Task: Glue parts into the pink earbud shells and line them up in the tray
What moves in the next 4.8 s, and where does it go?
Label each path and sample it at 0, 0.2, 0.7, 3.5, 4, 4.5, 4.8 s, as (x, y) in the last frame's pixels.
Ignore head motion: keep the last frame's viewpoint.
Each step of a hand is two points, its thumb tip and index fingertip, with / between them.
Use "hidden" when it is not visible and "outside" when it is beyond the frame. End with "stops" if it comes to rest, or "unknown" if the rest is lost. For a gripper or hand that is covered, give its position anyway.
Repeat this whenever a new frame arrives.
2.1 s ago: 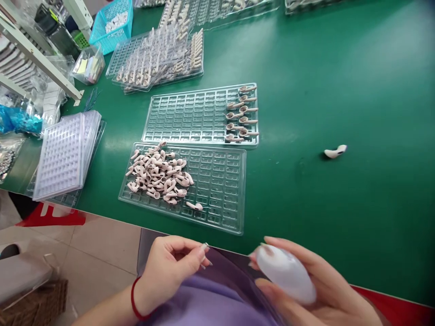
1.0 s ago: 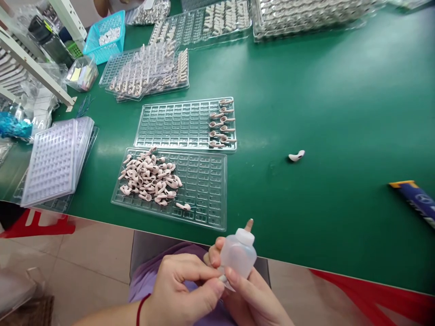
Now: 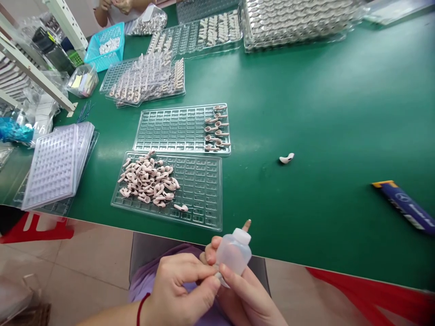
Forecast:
translucent glue squeeze bottle: (234, 254) (234, 254) (235, 254) hidden (322, 216) (313, 212) (251, 208)
pink earbud shell: (220, 277) (221, 277) (226, 279) (207, 104) (214, 104) stops
pink earbud shell: hidden hidden hidden hidden hidden (187, 167) (220, 205)
left hand: (220, 279)/(231, 292) (218, 279)/(230, 295) (221, 282)/(235, 281) (200, 113)/(204, 107) (161, 169)/(167, 170) (186, 169)/(188, 171) (229, 207)/(213, 200)

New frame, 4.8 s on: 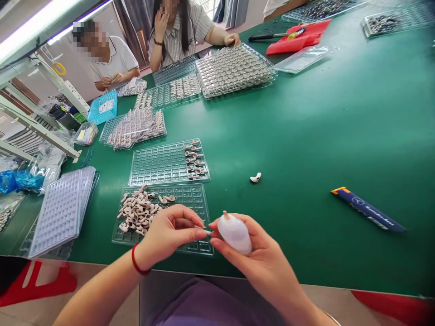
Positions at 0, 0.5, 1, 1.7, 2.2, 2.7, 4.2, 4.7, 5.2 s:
translucent glue squeeze bottle: (235, 233) (238, 259) (249, 274) (253, 275) (254, 272) (253, 271) hidden (264, 253) (268, 245)
pink earbud shell: (207, 233) (216, 264) (216, 272) (218, 274) (220, 277) (222, 279) (182, 276) (187, 280) (214, 307)
left hand: (210, 234)/(201, 228) (205, 270)/(219, 265) (211, 278)/(217, 269) (216, 279)/(224, 273) (227, 280)/(231, 287) (225, 280)/(232, 288) (183, 265)/(190, 275) (187, 267)/(196, 280) (213, 292)/(223, 308)
right hand: (216, 241)/(221, 224) (216, 264)/(223, 252) (223, 275)/(229, 264) (226, 274)/(233, 261) stops

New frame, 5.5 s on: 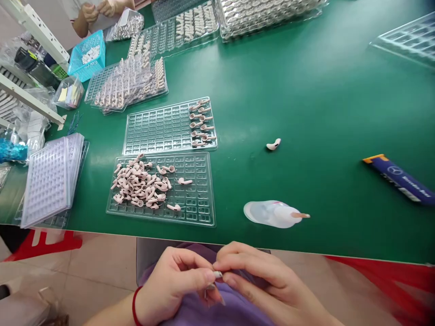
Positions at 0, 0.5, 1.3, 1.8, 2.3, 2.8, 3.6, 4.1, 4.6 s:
translucent glue squeeze bottle: (272, 214) (272, 214) (272, 214) (272, 214) (272, 214) (272, 214) (272, 214) (272, 214) (274, 228)
pink earbud shell: (215, 277) (223, 285) (227, 287) (227, 289) (224, 286) (225, 286) (222, 283) (212, 271) (196, 261)
left hand: (217, 273)/(218, 283) (227, 288)/(227, 293) (235, 296)/(236, 303) (227, 294)/(236, 303) (226, 291)/(235, 304) (225, 288)/(234, 300) (223, 285)/(234, 300) (215, 269)/(218, 278) (198, 252)/(200, 260)
right hand: (224, 272)/(214, 273) (234, 283)/(228, 290) (240, 289)/(231, 293) (238, 289)/(229, 292) (234, 285)/(227, 289) (235, 286)/(227, 289) (230, 283)/(225, 287) (263, 262)/(267, 263) (253, 240)/(254, 212)

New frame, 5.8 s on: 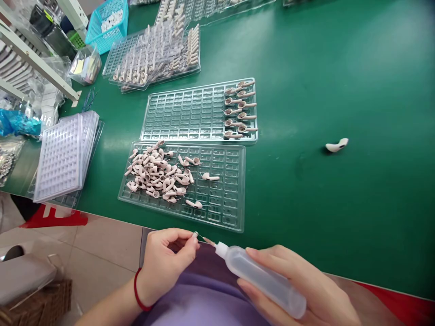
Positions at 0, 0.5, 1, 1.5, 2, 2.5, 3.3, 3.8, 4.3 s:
translucent glue squeeze bottle: (262, 279) (284, 256) (326, 234) stops
pink earbud shell: (195, 236) (197, 244) (210, 257) (215, 254) (216, 254) (216, 253) (216, 254) (217, 261) (222, 269)
left hand: (198, 239)/(201, 243) (202, 246)/(204, 245) (217, 253)/(217, 259) (222, 252)/(224, 260) (222, 250)/(227, 259) (222, 249)/(227, 260) (222, 247)/(223, 260) (224, 266)/(226, 270) (229, 278)/(234, 279)
right hand: (250, 277)/(246, 255) (269, 264)/(277, 238) (268, 275)/(277, 286) (235, 262)/(221, 257) (235, 260)/(221, 256) (233, 259)/(222, 255) (231, 259)/(220, 257) (234, 267)/(242, 285) (240, 278)/(254, 313)

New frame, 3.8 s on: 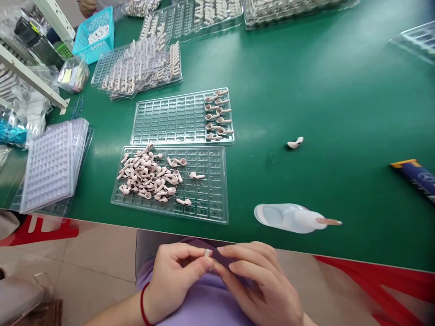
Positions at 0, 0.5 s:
pink earbud shell: (208, 254) (213, 262)
left hand: (215, 258)/(217, 263) (220, 269)/(224, 269)
right hand: (223, 258)/(231, 274) (229, 268)/(243, 298)

